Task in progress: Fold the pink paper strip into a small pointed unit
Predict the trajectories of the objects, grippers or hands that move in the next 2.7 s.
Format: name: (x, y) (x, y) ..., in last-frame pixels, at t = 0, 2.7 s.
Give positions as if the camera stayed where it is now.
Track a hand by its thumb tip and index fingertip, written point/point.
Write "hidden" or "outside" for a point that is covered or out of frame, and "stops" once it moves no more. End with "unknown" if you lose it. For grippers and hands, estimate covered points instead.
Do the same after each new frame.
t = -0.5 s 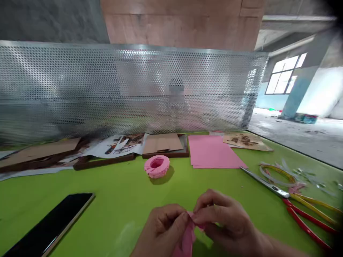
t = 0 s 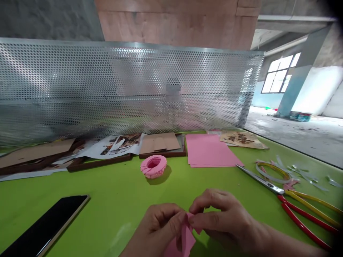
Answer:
pink folded paper strip: (185, 236) (184, 224)
left hand: (193, 212)/(194, 236) (191, 206)/(189, 231)
right hand: (201, 225)/(187, 227) (191, 213)/(190, 221)

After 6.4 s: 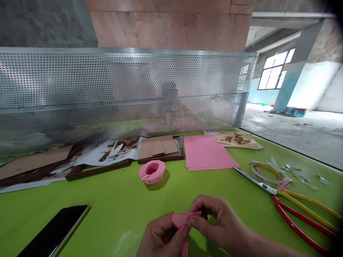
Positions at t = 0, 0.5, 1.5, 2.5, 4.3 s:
pink folded paper strip: (184, 223) (181, 218) (177, 233) (178, 235) (181, 228)
right hand: (191, 221)/(190, 224) (196, 217)/(187, 216) (196, 227)/(189, 226) (194, 224)/(191, 228) (196, 220)/(189, 226)

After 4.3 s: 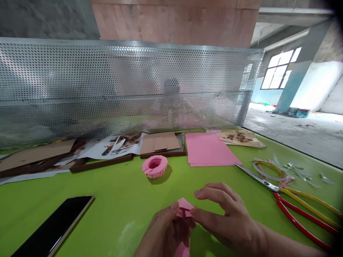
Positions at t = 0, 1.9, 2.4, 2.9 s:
pink folded paper strip: (184, 218) (181, 226) (185, 219) (180, 222)
left hand: (185, 205)/(192, 219) (188, 207)/(193, 231) unknown
right hand: (200, 211)/(192, 216) (194, 212)/(196, 216) (190, 208)/(194, 204) (193, 206)/(188, 202)

